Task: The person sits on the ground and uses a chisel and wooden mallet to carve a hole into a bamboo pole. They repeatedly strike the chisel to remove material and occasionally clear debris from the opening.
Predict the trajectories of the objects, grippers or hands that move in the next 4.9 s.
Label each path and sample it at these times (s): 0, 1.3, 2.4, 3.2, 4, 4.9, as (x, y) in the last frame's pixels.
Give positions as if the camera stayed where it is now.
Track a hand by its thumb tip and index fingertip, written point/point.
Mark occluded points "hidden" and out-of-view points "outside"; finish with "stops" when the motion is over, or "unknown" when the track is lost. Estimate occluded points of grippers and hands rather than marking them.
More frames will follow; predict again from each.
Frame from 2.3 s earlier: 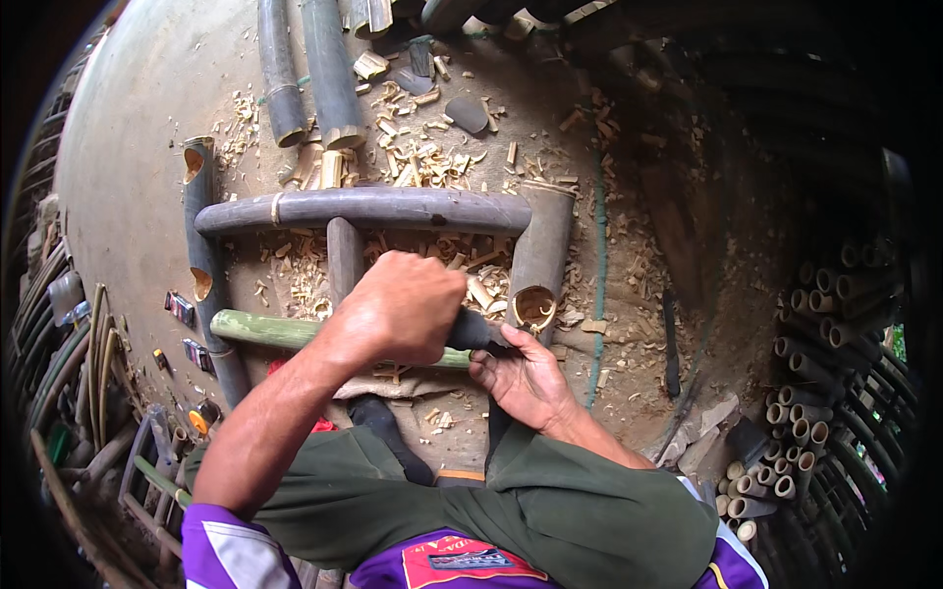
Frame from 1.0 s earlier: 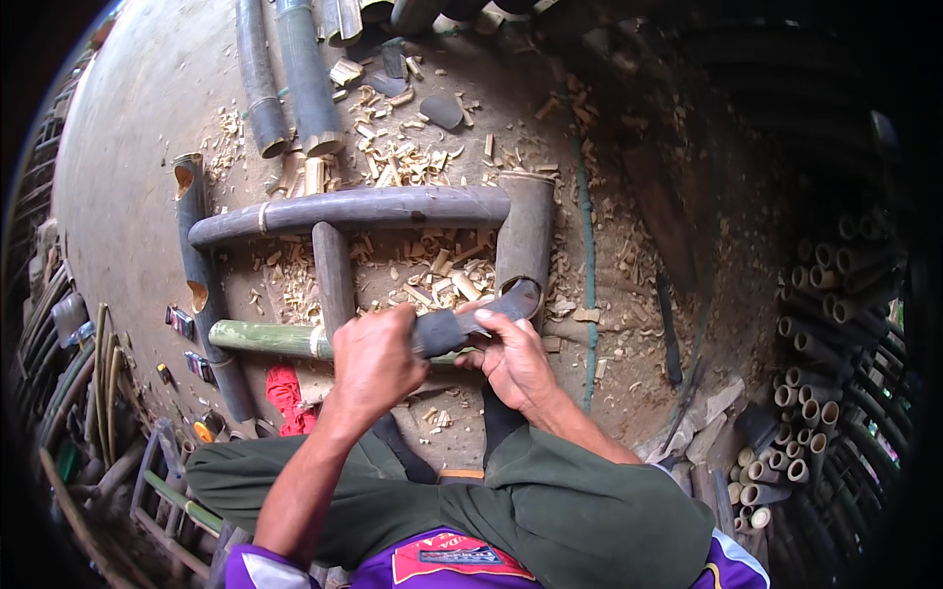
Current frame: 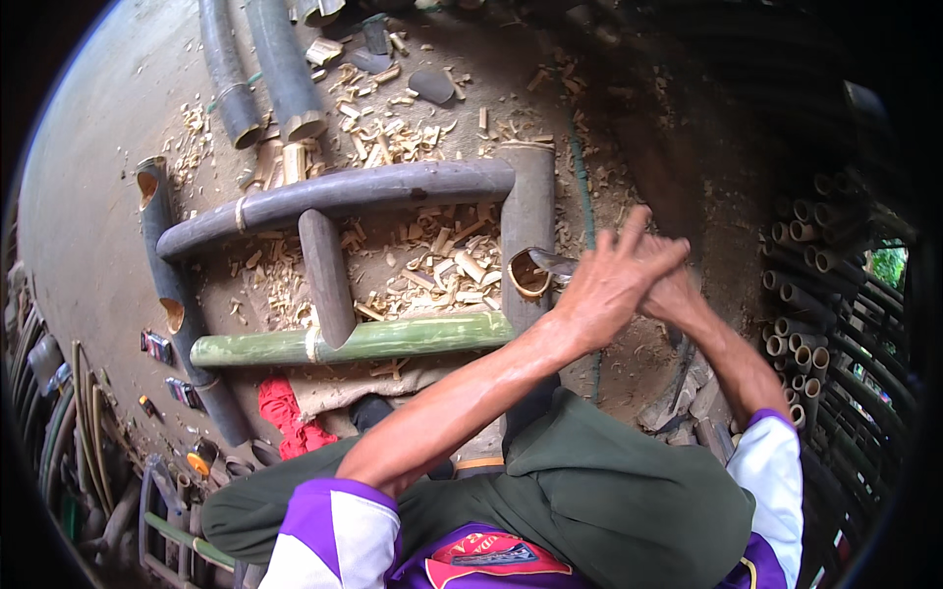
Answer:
curved knife with black-wrapped handle: (592, 275) (598, 297) (594, 318) (593, 336) (462, 284) (456, 334)
left hand: (623, 286)/(681, 242) (630, 297)/(631, 200) (602, 345)/(625, 278) (597, 361)/(620, 309) (408, 285)/(404, 273) (443, 365)/(427, 344)
right hand: (606, 278)/(613, 254) (618, 301)/(603, 271) (587, 348)/(564, 313) (572, 352)/(563, 311) (509, 278)/(470, 289) (496, 286)/(477, 300)

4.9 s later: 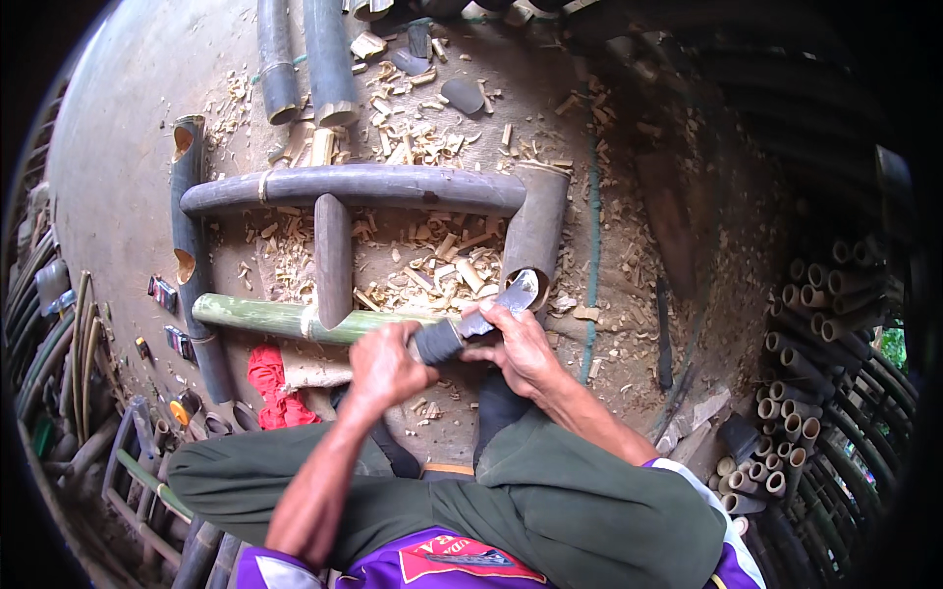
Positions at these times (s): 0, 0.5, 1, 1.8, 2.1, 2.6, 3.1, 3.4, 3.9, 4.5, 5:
curved knife with black-wrapped handle: (445, 339) (468, 302) (497, 359) (582, 251) (586, 295) (586, 277) (537, 357) (578, 346) (528, 376) (465, 371) (547, 394)
left hand: (427, 366)/(417, 343) (419, 302)/(425, 295) (482, 411)/(442, 380) (582, 277)/(565, 201) (607, 321)/(661, 259) (602, 301)/(604, 215) (539, 390)/(601, 359) (600, 371)/(631, 305) (508, 414)/(531, 324) (433, 399)/(421, 369) (565, 428)/(530, 400)
right hand: (490, 299)/(471, 309) (508, 279)/(485, 281) (508, 330)/(486, 335) (549, 250)/(557, 245) (595, 302)/(612, 270) (579, 283)/(576, 265) (528, 384)/(523, 358) (576, 358)/(567, 324) (541, 342)/(511, 341) (513, 335)/(482, 345) (552, 328)/(544, 359)

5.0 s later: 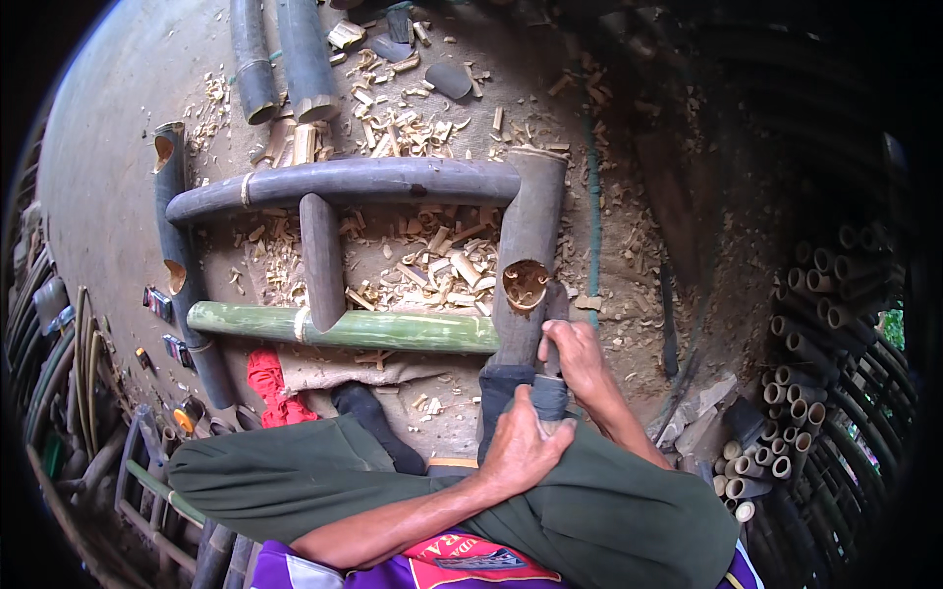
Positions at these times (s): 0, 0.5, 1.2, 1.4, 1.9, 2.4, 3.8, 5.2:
curved knife with black-wrapped handle: (550, 389) (443, 304) (601, 359) (595, 284) (590, 282) (584, 260) (587, 317) (609, 378)
chisel with wooden handle: (673, 398) (673, 398) (673, 398) (673, 398) (673, 398) (673, 398) (673, 398) (492, 192)
left hand: (568, 423)/(532, 394) (413, 330)/(402, 302) (606, 358)/(665, 330) (614, 303)/(679, 261) (595, 302)/(645, 229) (602, 284)/(590, 197) (449, 248)/(434, 213) (524, 162)/(548, 165)
right hand: (553, 322)/(545, 352) (494, 285)/(471, 285) (570, 337)/(573, 322) (602, 287)/(609, 267) (588, 280)/(598, 262) (567, 260)/(570, 243) (568, 344)/(583, 342) (656, 212)/(685, 190)

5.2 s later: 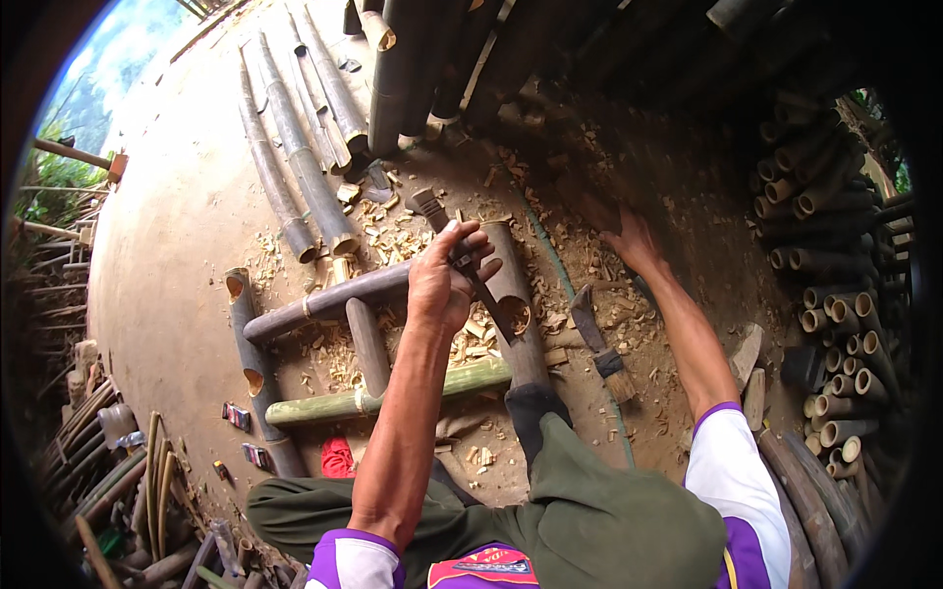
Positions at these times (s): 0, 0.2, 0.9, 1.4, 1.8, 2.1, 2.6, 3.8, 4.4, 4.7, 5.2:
chisel with wooden handle: (463, 261) (552, 286) (571, 340) (564, 316) (554, 323) (541, 281) (572, 269) (572, 314) (447, 299) (455, 310) (461, 316)
thick wooden mallet: (611, 228) (600, 257) (660, 257) (729, 343) (745, 311) (636, 333) (662, 260) (654, 306) (547, 256) (339, 274) (390, 335)
left hand: (458, 225)/(479, 223) (568, 292)/(570, 279) (609, 355)/(595, 336) (604, 323)/(591, 311) (592, 330)/(580, 312) (580, 283)/(569, 282) (605, 271)/(584, 274) (593, 322)/(585, 318) (414, 272)/(425, 265) (428, 292)/(434, 281) (484, 299)/(477, 269)
right hand: (605, 230)/(619, 200) (620, 236)/(640, 213) (669, 265)/(657, 256) (697, 382)/(752, 331) (668, 390)/(746, 298) (623, 388)/(664, 293) (653, 305)/(693, 222) (622, 365)/(675, 269) (595, 347)/(543, 207) (436, 315)/(321, 260) (440, 343)/(352, 331)

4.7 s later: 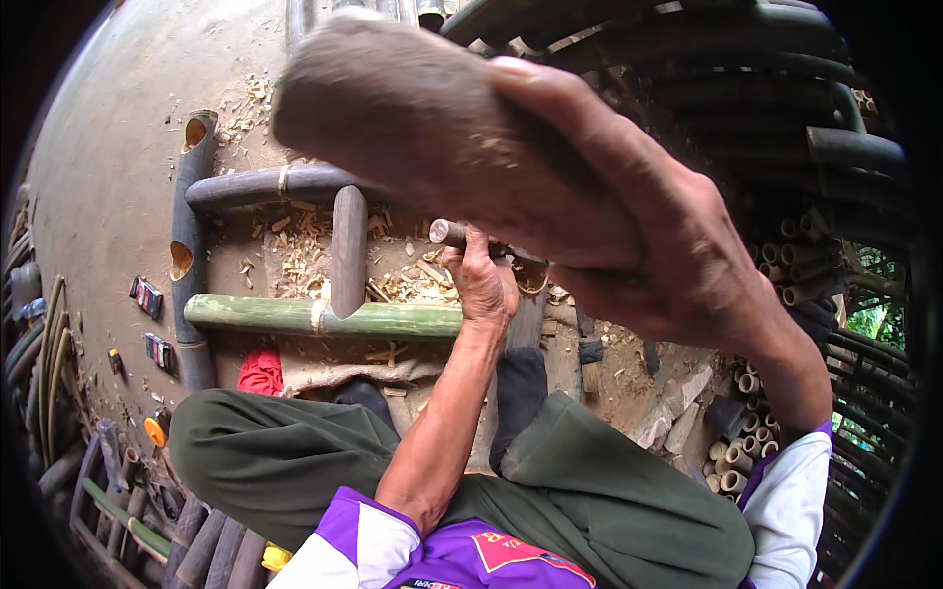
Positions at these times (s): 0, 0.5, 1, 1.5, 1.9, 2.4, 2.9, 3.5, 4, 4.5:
chisel with wooden handle: (480, 244) (486, 255) (492, 265) (499, 277) (490, 271) hidden hidden (495, 237) (507, 219) (532, 263)
thick wooden mallet: (457, 147) (571, 346) (724, 393) (612, 268) (532, 248) (447, 317) (613, 408) (637, 285) (653, 303) (652, 372)
left hand: (476, 216)/(478, 205) (540, 251)/(525, 212) (539, 245)/(526, 219) (525, 258)/(533, 265) (510, 254)/(523, 249) (521, 258)/(521, 242) (551, 256)/(541, 228) (519, 208)/(519, 196) (549, 208)/(547, 207) (548, 231)/(543, 231)
right hand: (582, 264)/(513, 119) (542, 293)/(440, 234) (589, 319)/(509, 231) (623, 296)/(561, 173) (605, 292)/(529, 159) (565, 325)/(455, 222) (591, 337)/(521, 238) (640, 338)/(618, 210) (637, 312)/(646, 205) (619, 364)/(655, 326)

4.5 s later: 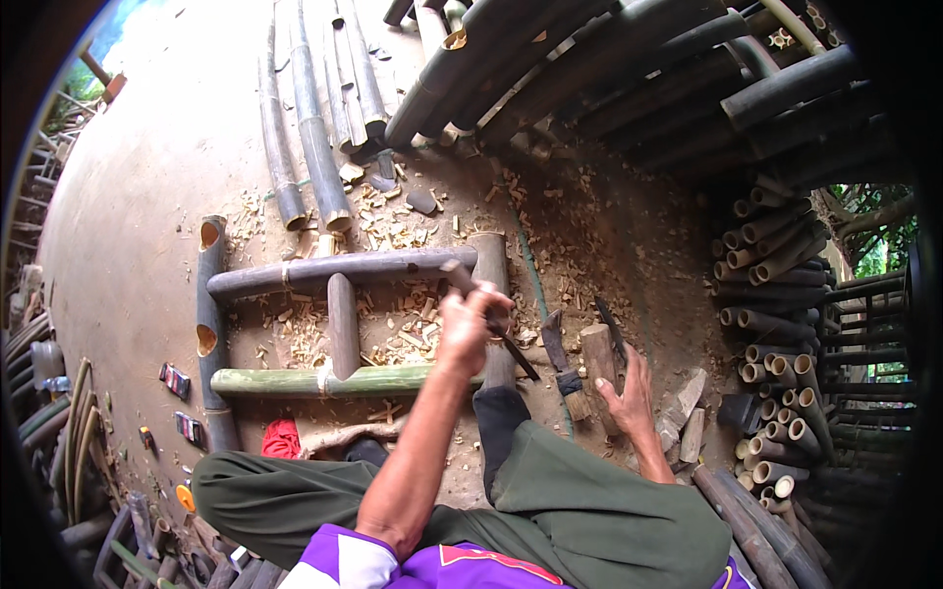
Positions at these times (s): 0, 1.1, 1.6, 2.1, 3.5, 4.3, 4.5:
chisel with wooden handle: (486, 314) (539, 292) hidden hidden hidden hidden hidden
long dark bamboo pole: (311, 125) (293, 116) (336, 124) (357, 185) (744, 103) (724, 324) (745, 326)
left hand: (492, 283)/(492, 285) (366, 216)/(349, 224) (522, 386)/(497, 375) (494, 295)/(498, 297) (698, 249)/(644, 143) (750, 313)/(735, 224) (758, 320)/(738, 226)
right hand: (597, 387)/(625, 344) (547, 310)/(545, 298) (500, 355)/(496, 338) (587, 413)/(596, 382) (528, 324)/(523, 270) (542, 339)/(548, 319) (549, 345)/(552, 332)

